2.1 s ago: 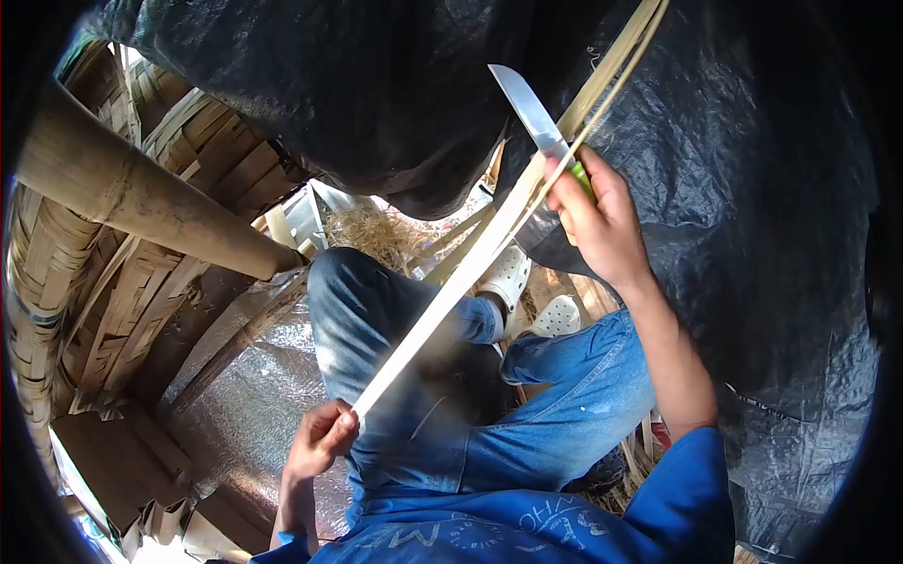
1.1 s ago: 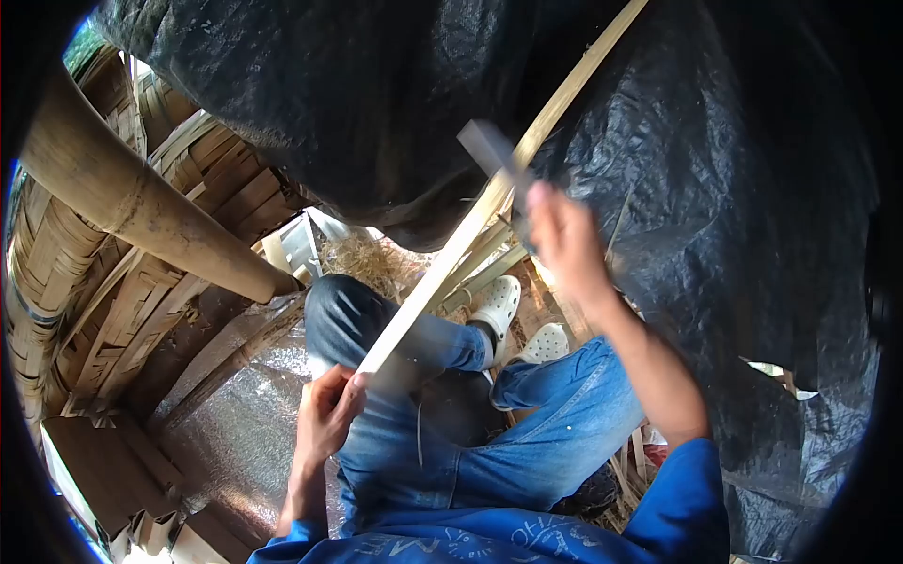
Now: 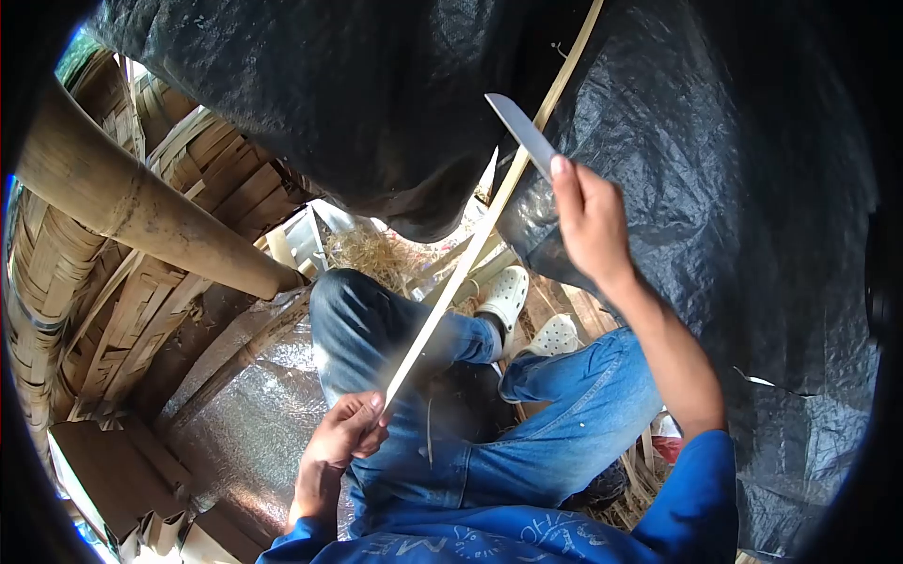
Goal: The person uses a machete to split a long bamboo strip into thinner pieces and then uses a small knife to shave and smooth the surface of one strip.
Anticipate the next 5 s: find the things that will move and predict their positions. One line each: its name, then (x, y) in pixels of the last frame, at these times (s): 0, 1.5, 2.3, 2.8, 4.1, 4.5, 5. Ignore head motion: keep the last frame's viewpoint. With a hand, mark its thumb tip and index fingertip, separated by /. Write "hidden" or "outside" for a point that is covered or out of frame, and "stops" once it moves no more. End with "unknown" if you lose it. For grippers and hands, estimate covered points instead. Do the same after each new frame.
long pale bamboo strip: (504, 195) (492, 200) (474, 219) (459, 207) (472, 219) (481, 210) (478, 214)
knife with green handle: (546, 159) (475, 239) (491, 182) (451, 226) (503, 167) (442, 312) (490, 196)
left hand: (376, 393)/(381, 423) (388, 380)/(395, 406) (381, 374)/(394, 401) (387, 389)/(387, 380) (409, 403)/(412, 379) (408, 395)/(427, 390) (397, 392)/(421, 398)
right hand: (524, 204)/(527, 224) (475, 296)/(471, 289) (469, 270)/(479, 278) (465, 264)/(477, 270) (489, 244)/(496, 251) (472, 282)/(473, 280) (479, 250)/(482, 258)

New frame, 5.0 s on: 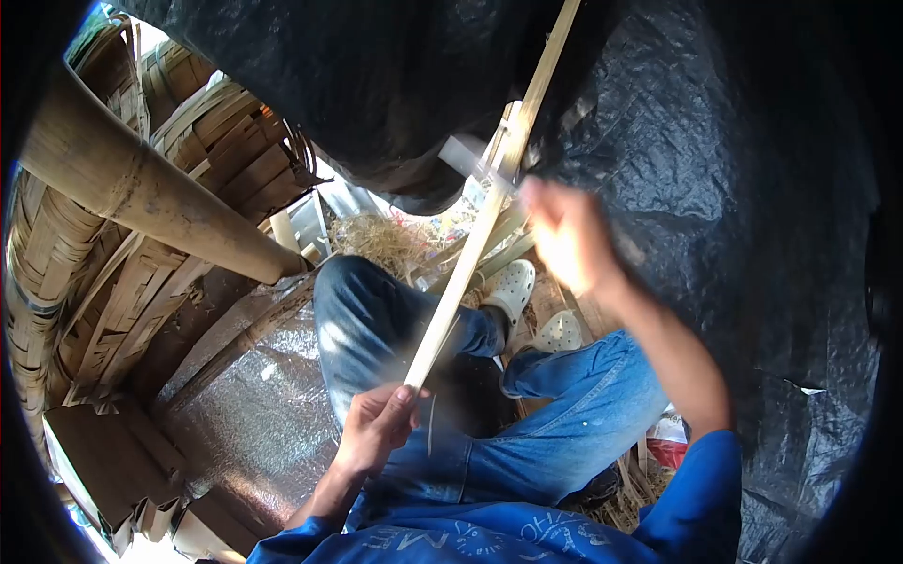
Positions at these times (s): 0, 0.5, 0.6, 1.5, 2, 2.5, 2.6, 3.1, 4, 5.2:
long pale bamboo strip: (494, 204) (484, 211) (484, 214) (478, 210) (478, 241) (500, 239) (497, 247) (529, 230) (514, 195) (539, 215)
knife with green handle: (508, 188) (475, 230) (496, 196) (525, 162) (465, 267) (525, 176) (527, 186) (570, 172) (493, 235) (572, 175)
left hand: (403, 385)/(427, 392) (393, 378)/(412, 384) (395, 375)/(408, 378) (409, 398)/(414, 392) (397, 385)/(425, 386) (421, 388)/(447, 384) (424, 403)/(446, 394) (384, 427)/(399, 436) (390, 344)/(406, 346) (431, 363)/(437, 374)
right hand: (495, 242)/(497, 250) (486, 263)/(492, 271) (492, 257)/(496, 267) (505, 227)/(505, 234) (470, 298)/(477, 307) (507, 194)/(507, 204) (500, 205)/(501, 210) (536, 196)/(533, 192) (493, 276)/(502, 271) (565, 179)/(544, 186)

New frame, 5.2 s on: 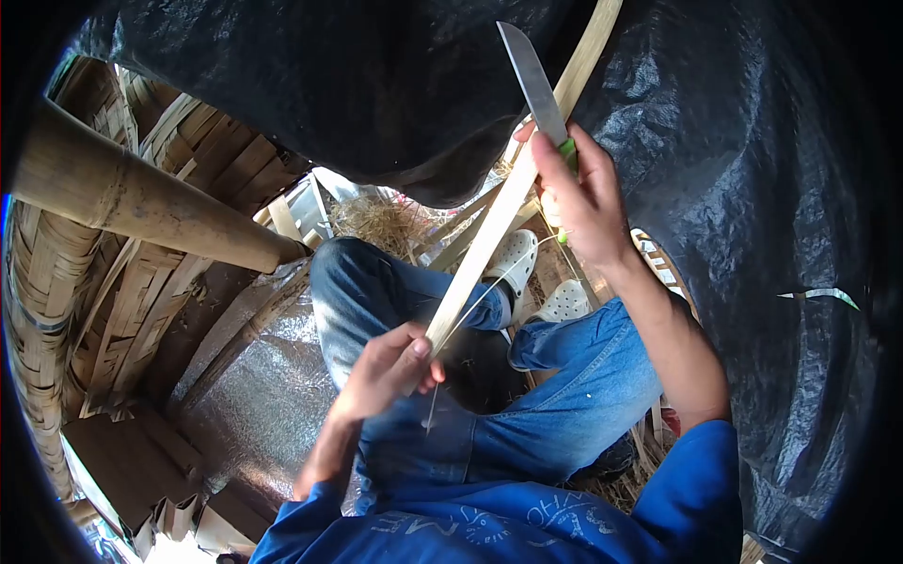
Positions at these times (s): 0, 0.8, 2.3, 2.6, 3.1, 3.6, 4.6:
long pale bamboo strip: (522, 176) (496, 202) (464, 199) (468, 175) (431, 229) (443, 224) (464, 208)
knife with green handle: (552, 130) (446, 344) (546, 185) (593, 115) (503, 166) (475, 193) (447, 310)
left hand: (422, 339)/(431, 350) (412, 316)/(423, 322) (401, 307)/(409, 318) (379, 377)/(381, 377) (343, 483)/(336, 478) (369, 385)/(379, 390) (407, 326)/(423, 340)
right hand: (543, 134)/(523, 145) (460, 333)/(458, 322) (538, 185)/(550, 184) (592, 86)/(558, 85) (471, 175)/(478, 157) (440, 229)/(441, 235) (465, 297)/(460, 277)

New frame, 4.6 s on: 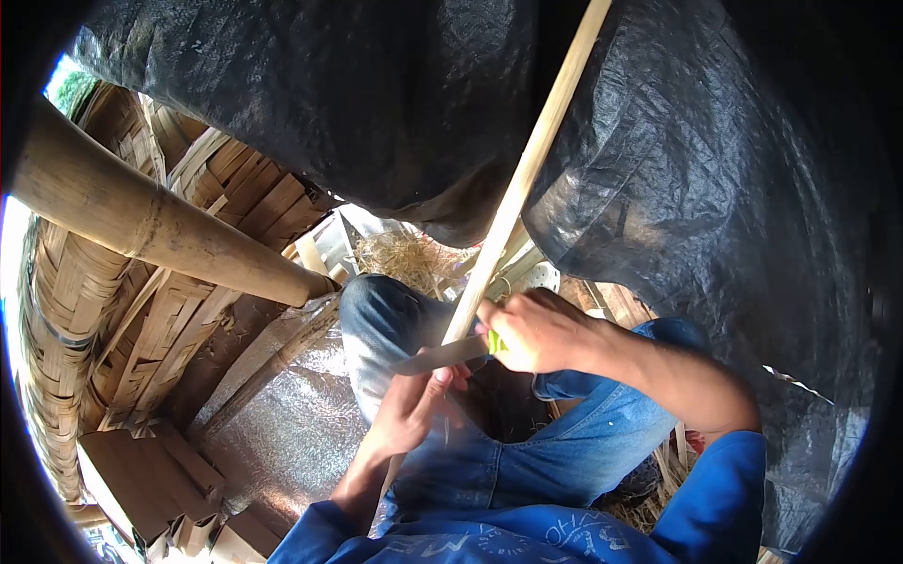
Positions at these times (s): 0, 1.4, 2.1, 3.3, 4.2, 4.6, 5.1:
long pale bamboo strip: (491, 251) (475, 275) (488, 276) (480, 297) (485, 277) (449, 270) (458, 266)
knife with green handle: (476, 347) (527, 227) (484, 335) (566, 170) (488, 302) (498, 292) (478, 304)
left hand: (439, 362)/(453, 375) (429, 390)/(433, 400) (433, 383)/(455, 411) (412, 427)/(431, 457) (451, 342)/(463, 365) (421, 346)/(438, 377) (428, 323)/(444, 357)
right hand: (492, 334)/(487, 316) (529, 282)/(528, 284) (511, 340)/(517, 341) (565, 199)/(572, 210) (504, 298)/(512, 287) (516, 268)/(521, 266) (497, 279)/(504, 278)

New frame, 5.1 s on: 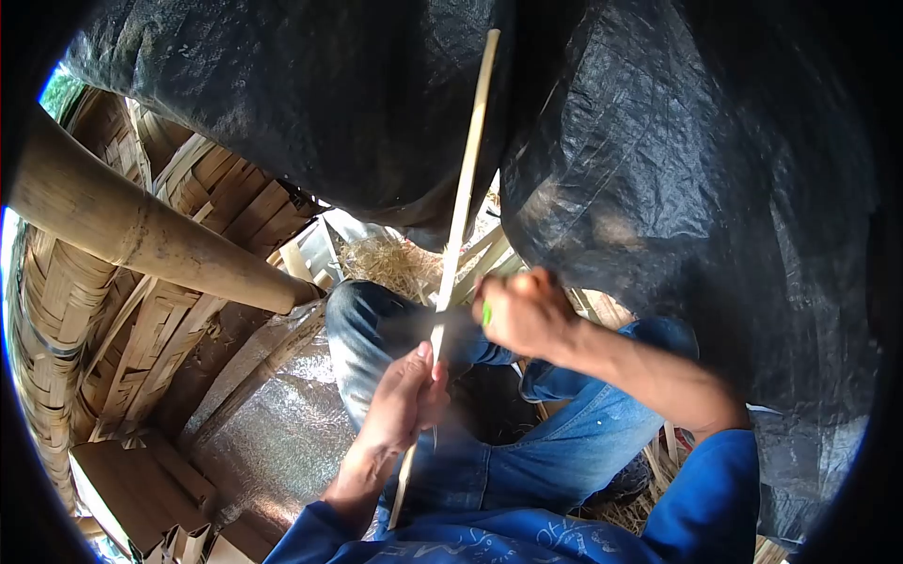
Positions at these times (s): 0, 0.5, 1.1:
long pale bamboo strip: (447, 282) (470, 299) (457, 327)
knife with green handle: (466, 317) (500, 249) (509, 234)
left hand: (418, 337)/(434, 369) (443, 348)/(455, 379) (417, 409)/(429, 438)
right hand: (484, 293)/(491, 291) (513, 253)/(515, 251) (523, 244)/(535, 250)

